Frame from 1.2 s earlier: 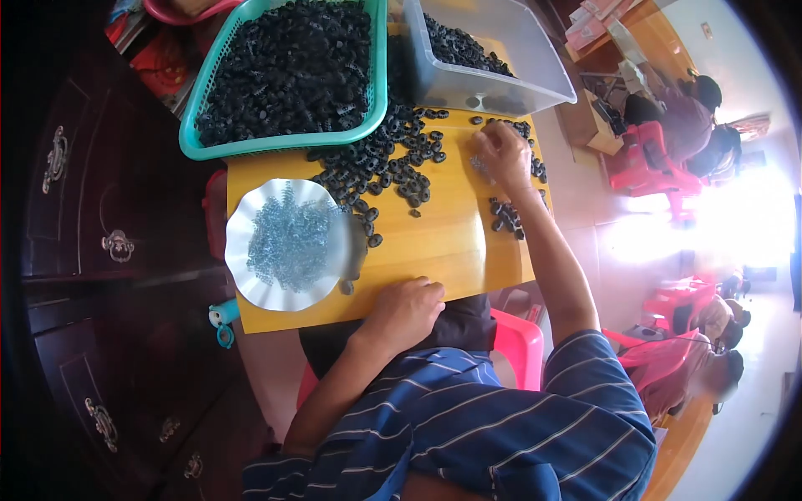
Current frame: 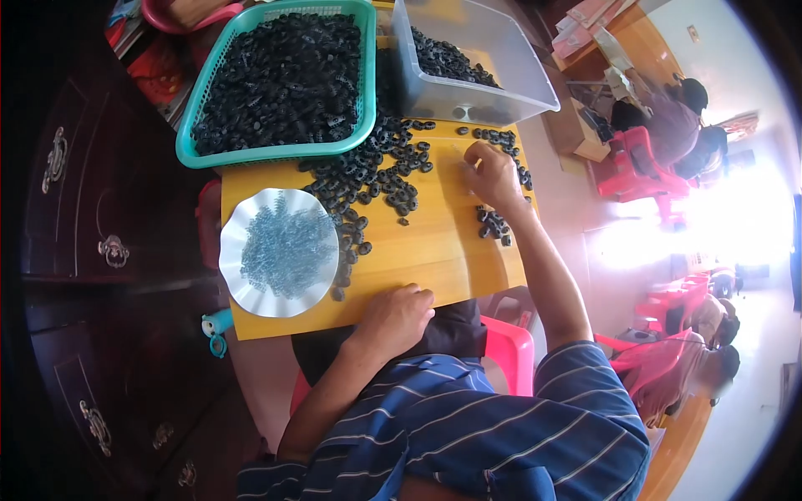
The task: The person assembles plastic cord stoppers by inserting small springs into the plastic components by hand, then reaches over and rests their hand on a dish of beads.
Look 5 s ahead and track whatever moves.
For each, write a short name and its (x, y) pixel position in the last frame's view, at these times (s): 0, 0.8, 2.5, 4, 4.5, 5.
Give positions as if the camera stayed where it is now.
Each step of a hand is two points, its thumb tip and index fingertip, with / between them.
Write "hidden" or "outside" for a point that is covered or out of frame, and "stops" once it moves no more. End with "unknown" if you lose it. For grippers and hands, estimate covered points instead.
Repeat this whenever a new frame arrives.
right hand: (468, 164)/(471, 159) (510, 163)/(514, 153) (518, 199)/(519, 198) (531, 194)/(534, 181) (466, 211)/(467, 209) (405, 259)/(409, 258)

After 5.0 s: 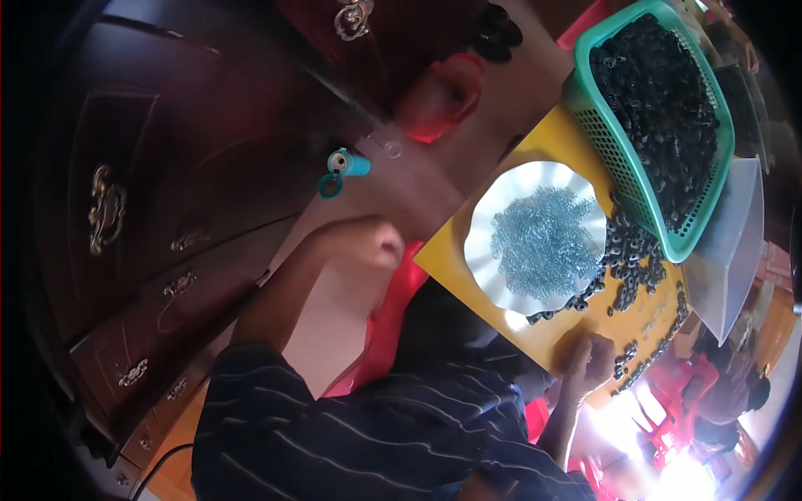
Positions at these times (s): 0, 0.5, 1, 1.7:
left hand: (391, 258)/(391, 257) (445, 162)/(447, 139) (443, 148)/(447, 132) (446, 166)/(444, 166)

